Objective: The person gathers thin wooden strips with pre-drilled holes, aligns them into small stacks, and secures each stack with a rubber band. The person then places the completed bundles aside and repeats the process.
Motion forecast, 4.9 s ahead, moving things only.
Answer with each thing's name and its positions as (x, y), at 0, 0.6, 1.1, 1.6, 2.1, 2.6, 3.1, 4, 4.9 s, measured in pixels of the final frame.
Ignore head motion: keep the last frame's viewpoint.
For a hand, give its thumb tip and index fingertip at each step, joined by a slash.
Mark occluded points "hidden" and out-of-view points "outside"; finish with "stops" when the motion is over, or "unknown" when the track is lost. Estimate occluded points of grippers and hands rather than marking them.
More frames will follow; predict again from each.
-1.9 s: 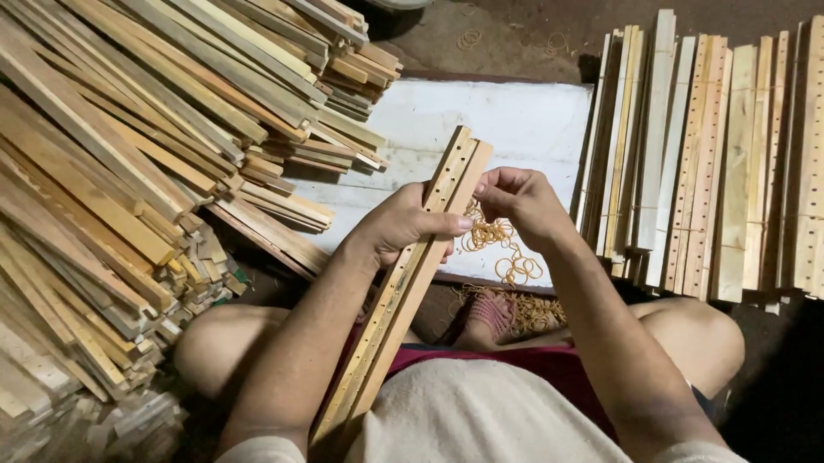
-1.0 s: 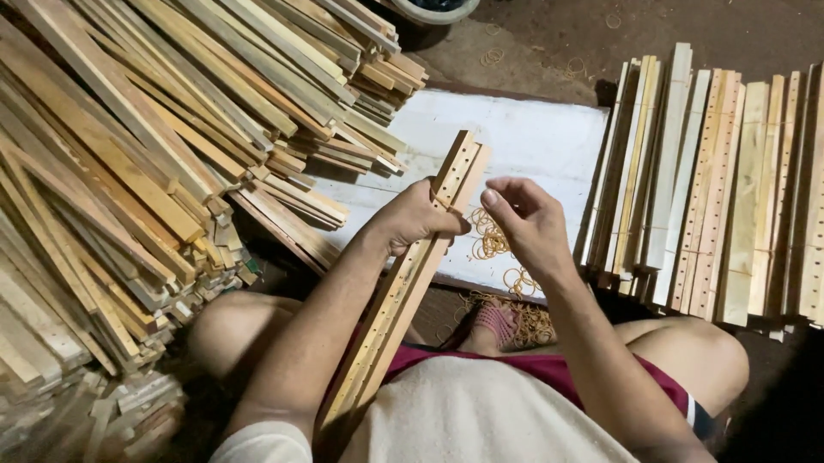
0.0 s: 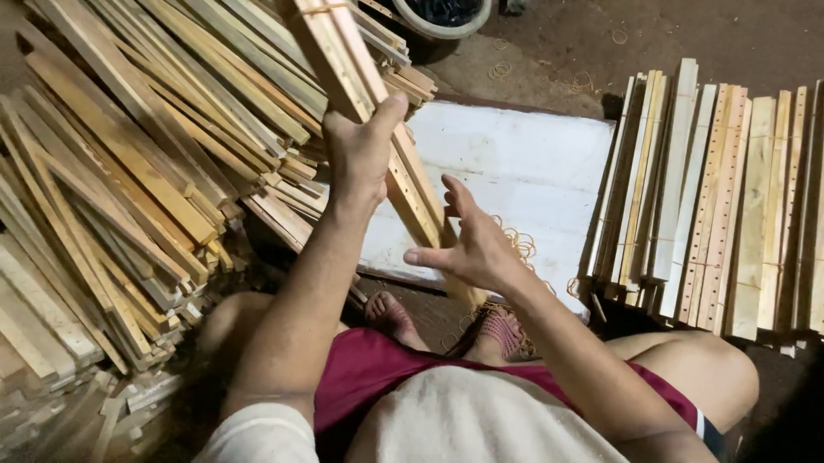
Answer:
bundle of drilled wooden strips: (380, 148) (422, 263) (406, 322) (433, 295) (423, 255) (430, 274) (429, 282) (424, 286) (438, 295)
orange rubber band: (322, 9) hidden hidden hidden hidden hidden hidden hidden (357, 401)
orange rubber band: hidden hidden hidden hidden (507, 241) (518, 211) (542, 201) (508, 207) (546, 160)
left hand: (410, 108)/(377, 94) (420, 303)/(393, 246) (468, 291)/(450, 263) (503, 267)/(483, 264) (475, 204)/(452, 209) (481, 241)/(473, 213) (489, 248)/(484, 214) (487, 244)/(484, 226) (493, 281)/(468, 252)
right hand: (399, 259)/(445, 173) (429, 251)/(425, 241) (478, 259)/(452, 227) (521, 134)/(461, 148) (508, 240)/(510, 240) (525, 213)/(530, 219) (533, 203)/(543, 215) (520, 196)/(513, 203) (506, 165)/(495, 183)

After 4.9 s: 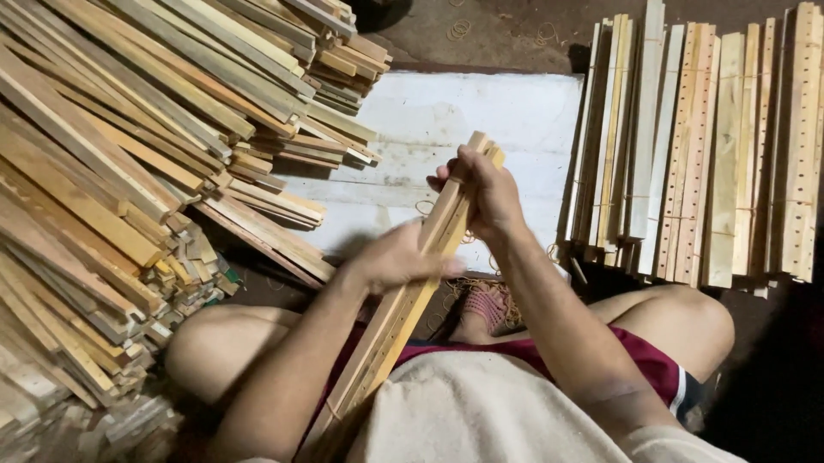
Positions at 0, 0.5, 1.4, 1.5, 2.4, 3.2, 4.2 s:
bundle of drilled wooden strips: (402, 298) (484, 201) (817, 144) (809, 145) (793, 167) hidden hidden
orange rubber band: (335, 412) (415, 304) hidden hidden hidden hidden hidden
orange rubber band: (507, 133) (528, 100) hidden hidden hidden hidden hidden
left hand: (463, 270)/(438, 238) (478, 246)/(469, 225) (749, 224)/(706, 201) (758, 231)/(717, 209) (555, 145)/(572, 165) (236, 194)/(253, 189) (131, 241)/(161, 241)
right hand: (465, 144)/(457, 163) (504, 130)/(478, 146) (734, 188)/(759, 207) (744, 189)/(773, 207) (552, 188)/(563, 147) (266, 171)/(273, 168) (196, 306)/(196, 276)

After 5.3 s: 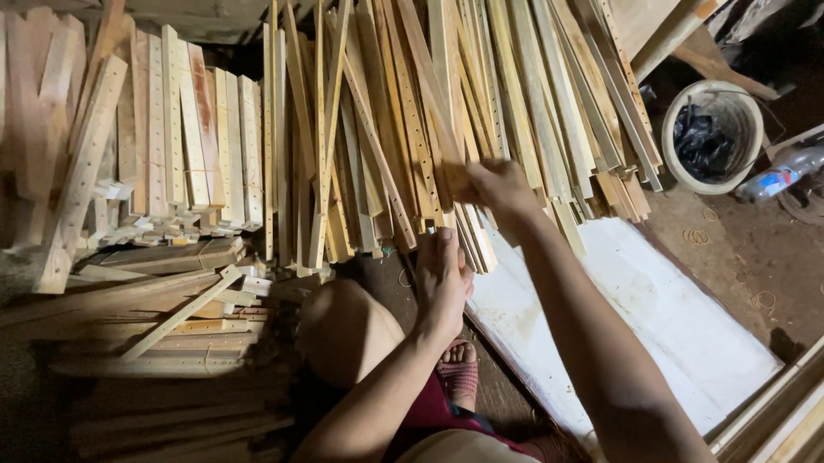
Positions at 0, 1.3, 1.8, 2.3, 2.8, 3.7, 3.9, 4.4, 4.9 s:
bundle of drilled wooden strips: (415, 122) (448, 196) (452, 205) (449, 212) (345, 202) (383, 197) (382, 196) (395, 181) (400, 180)
left hand: (445, 226)/(456, 248) (463, 284)/(471, 288) (484, 280)/(480, 278) (496, 252)/(488, 279) (393, 244)/(402, 266) (425, 248)/(418, 251) (423, 243)/(416, 245) (433, 233)/(429, 235) (437, 230)/(430, 230)
right hand: (465, 167)/(462, 168) (495, 274)/(473, 275) (457, 327)/(448, 317) (499, 253)/(483, 291) (413, 224)/(414, 244) (461, 244)/(461, 269) (466, 206)/(470, 210) (489, 189)/(490, 190) (511, 186)/(503, 195)

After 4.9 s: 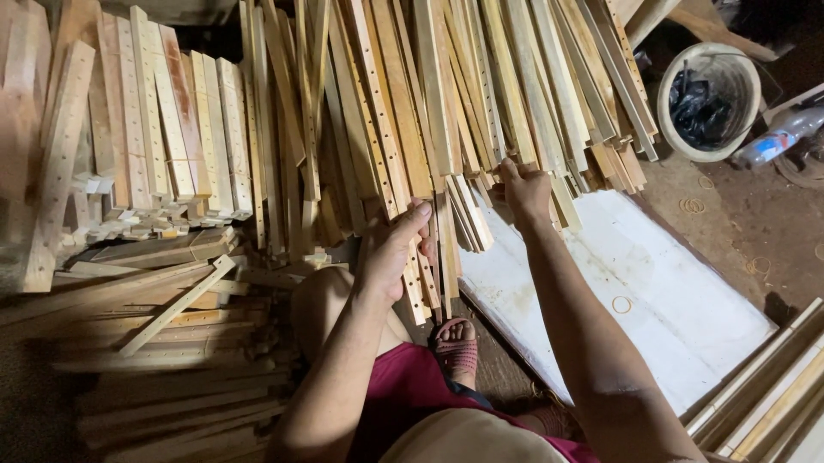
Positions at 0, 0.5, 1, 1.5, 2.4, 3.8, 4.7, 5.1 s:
bundle of drilled wooden strips: (388, 161) (380, 163) (383, 159) (384, 162) (363, 158) (352, 156) (362, 160) (384, 166)
left hand: (428, 210)/(421, 211) (424, 204)/(423, 198) (426, 210)/(423, 209) (427, 207)/(424, 211) (421, 208)/(424, 205) (409, 207)/(405, 208) (419, 208)/(415, 205) (430, 211)/(441, 214)
right hand: (503, 162)/(495, 172) (424, 276)/(424, 281) (497, 166)/(495, 179) (504, 199)/(499, 212) (415, 289)/(420, 241) (464, 151)/(462, 153) (458, 278)/(458, 277) (444, 310)/(440, 299)

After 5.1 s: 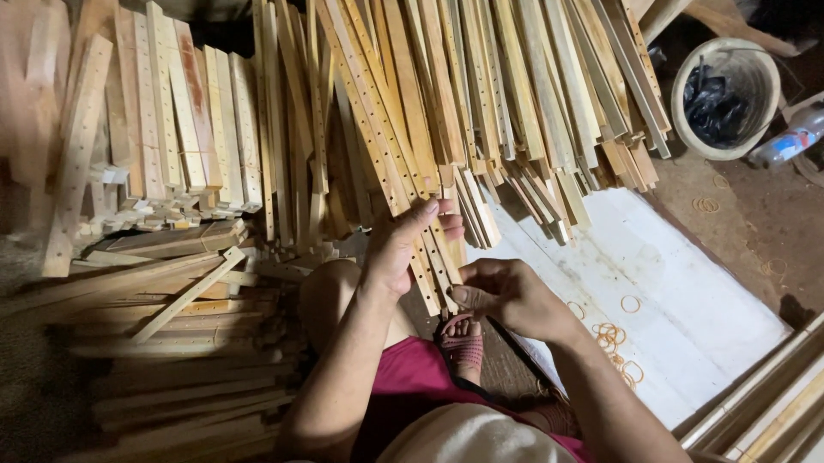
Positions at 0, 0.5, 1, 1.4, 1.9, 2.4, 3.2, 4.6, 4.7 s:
bundle of drilled wooden strips: (390, 157) (375, 154) (371, 154) (370, 157) (366, 158) (377, 156) (418, 175) (731, 311) (750, 332)
reddish wooden strip: (440, 80) (440, 81) (458, 67) (484, 50) stops
pale wooden strip: hidden hidden (437, 70) (470, 60) stops
left hand: (435, 202)/(447, 205) (415, 202)/(420, 215) (414, 202)/(418, 214) (413, 205)/(416, 217) (408, 205)/(414, 216) (419, 208)/(421, 218) (464, 229)/(464, 253) (700, 413)/(674, 408) (658, 448)/(640, 436)
right hand: (448, 301)/(445, 290) (441, 165)/(448, 180) (471, 137)/(485, 143) (449, 149)/(459, 155) (459, 184)/(455, 196) (455, 177)/(459, 174) (497, 321)/(496, 331) (746, 287)/(707, 269) (785, 289)/(751, 301)

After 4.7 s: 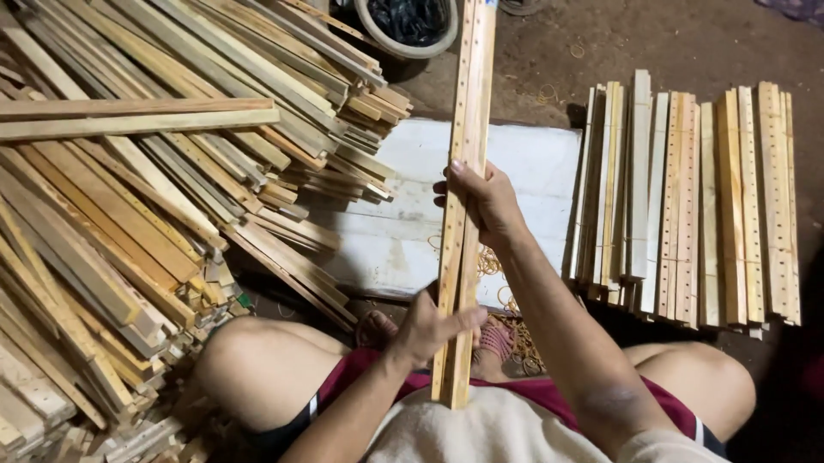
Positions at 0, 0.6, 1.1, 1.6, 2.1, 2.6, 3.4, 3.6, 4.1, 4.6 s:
bundle of drilled wooden strips: (465, 193) (497, 212) (403, 325) (436, 337) (427, 296) (433, 295) (441, 296) (445, 305) (440, 304) (428, 208)
orange rubber band: hidden hidden hidden hidden hidden (512, 227) (514, 226) (542, 175) (487, 219) (573, 194)
left hand: (477, 326)/(473, 322) (453, 334)/(440, 316) (468, 298)/(425, 253) (499, 303)/(488, 300) (499, 256)/(487, 244) (502, 252)/(485, 235) (512, 257)/(499, 248) (518, 266)/(504, 259) (512, 248)/(497, 240) (421, 219)/(432, 203)
right hand: (447, 150)/(451, 170) (586, 57)/(576, 53) (494, 151)/(492, 130) (536, 148)/(453, 156) (517, 196)/(518, 196) (516, 228)/(515, 228) (536, 185)/(525, 183) (555, 131)/(537, 136) (480, 184)/(485, 201) (601, 172)/(583, 187)

